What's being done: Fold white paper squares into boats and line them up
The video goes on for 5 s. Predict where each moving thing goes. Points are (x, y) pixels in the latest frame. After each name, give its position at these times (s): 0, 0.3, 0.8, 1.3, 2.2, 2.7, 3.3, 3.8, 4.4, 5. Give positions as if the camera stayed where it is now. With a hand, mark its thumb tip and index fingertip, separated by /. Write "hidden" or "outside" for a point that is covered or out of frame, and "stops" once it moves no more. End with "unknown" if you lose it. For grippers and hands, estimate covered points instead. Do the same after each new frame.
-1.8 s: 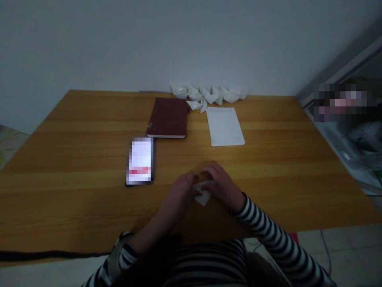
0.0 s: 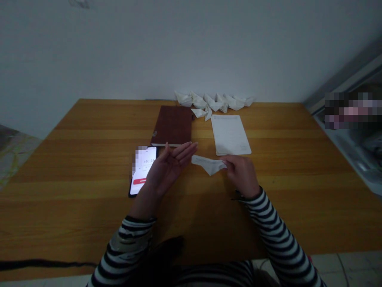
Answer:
white folded paper boat: (209, 165) (208, 170) (207, 165) (208, 168) (207, 162) (209, 167) (201, 155) (201, 156) (202, 168) (204, 162)
left hand: (172, 144)/(192, 144) (202, 170)/(205, 168) (183, 159)/(187, 160) (196, 168)/(204, 167) (182, 153)/(184, 152) (209, 177)/(215, 159) (202, 161)/(206, 165) (199, 159)/(204, 164) (200, 164)/(200, 151) (199, 164)/(199, 161)
right hand: (225, 161)/(217, 161) (216, 168)/(208, 167) (225, 161)/(218, 160) (216, 166)/(209, 165) (224, 156)/(221, 158) (216, 156)/(211, 151) (208, 160)/(205, 155) (205, 165)/(204, 159) (209, 164)/(204, 151) (207, 165)/(206, 159)

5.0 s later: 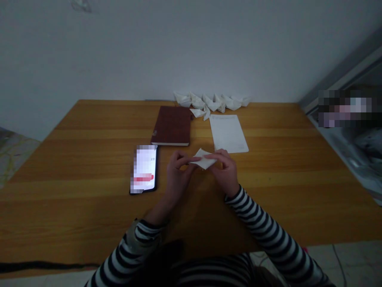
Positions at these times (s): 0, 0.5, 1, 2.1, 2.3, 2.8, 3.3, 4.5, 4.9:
white folded paper boat: (204, 159) (203, 161) (202, 158) (204, 158) (206, 160) (212, 161) (208, 168) (196, 161) (191, 166)
left hand: (198, 161)/(198, 158) (202, 162)/(200, 161) (198, 160)/(192, 150) unknown
right hand: (206, 162)/(205, 157) (206, 162)/(207, 151) (205, 164)/(206, 158) (204, 165)/(210, 148) (202, 166)/(204, 159) (209, 161)/(210, 162) (209, 165)/(206, 168) (206, 170)/(195, 152) (202, 173)/(190, 158)

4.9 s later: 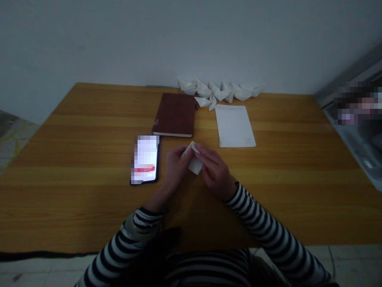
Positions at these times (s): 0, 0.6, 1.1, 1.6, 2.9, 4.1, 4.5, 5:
white folded paper boat: (194, 159) (202, 165) (207, 153) (206, 153) (205, 160) (210, 158) (210, 156) (214, 156)
left hand: (196, 147)/(197, 155) (203, 150)/(205, 155) (206, 158)/(203, 139) (208, 160)/(203, 138) (205, 169)/(209, 158) (203, 155)/(199, 153) (202, 151)/(200, 144) (207, 155)/(204, 148)
right hand: (206, 167)/(194, 151) (200, 162)/(199, 162) (217, 149)/(213, 145) (214, 150)/(212, 150) (211, 167)/(210, 161) (214, 160)/(220, 166) (214, 153)/(227, 165) (219, 150)/(227, 162)

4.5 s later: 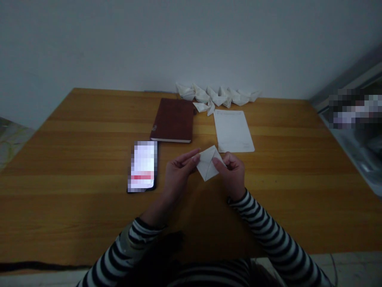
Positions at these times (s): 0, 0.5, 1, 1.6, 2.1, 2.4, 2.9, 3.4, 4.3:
left hand: (201, 158)/(199, 150) (206, 161)/(203, 154) (204, 161)/(202, 157) (206, 160)/(206, 158) (203, 159)/(203, 155) (197, 157)/(195, 150) (199, 159)/(198, 151) (203, 159)/(204, 164) (204, 163)/(203, 150)
right hand: (213, 159)/(226, 171) (218, 156)/(227, 168) (218, 156)/(227, 168) (213, 159)/(223, 169) (212, 157)/(210, 164) (216, 158)/(209, 147) (207, 164)/(205, 156) (209, 165)/(204, 149) (212, 162)/(213, 154)

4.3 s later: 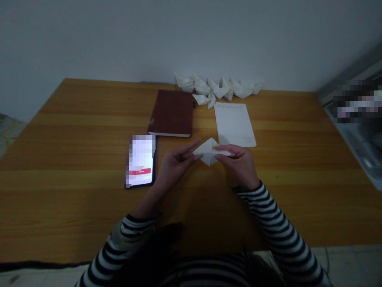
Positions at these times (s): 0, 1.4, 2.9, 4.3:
white folded paper boat: (211, 151) (210, 163) (204, 156) (207, 210)
left hand: (204, 158)/(203, 144) (208, 158)/(211, 163) (203, 158)/(204, 146) (189, 145)/(190, 139)
right hand: (213, 157)/(213, 149) (217, 151)/(208, 153) (205, 162)/(200, 145) (207, 223)/(208, 207)

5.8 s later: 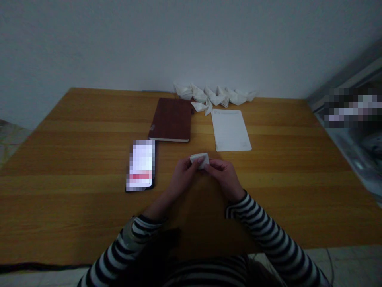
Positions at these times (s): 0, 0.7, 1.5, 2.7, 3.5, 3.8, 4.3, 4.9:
white folded paper boat: (201, 161) (203, 169) (204, 169) (208, 161) (206, 160) (207, 156) (210, 159) (206, 161)
left hand: (205, 158)/(207, 162) (202, 158)/(201, 165) (203, 161)/(203, 168) (209, 174)/(204, 164) (201, 163)/(198, 161) (201, 162)/(198, 154) (193, 164)/(201, 165) (201, 166)/(203, 161)
right hand: (204, 166)/(202, 166) (202, 167)/(207, 185) (207, 164)/(207, 169) (215, 156)/(215, 155) (211, 163)/(219, 161) (208, 162)/(214, 147) (210, 170)/(212, 150) (209, 162)/(211, 161)

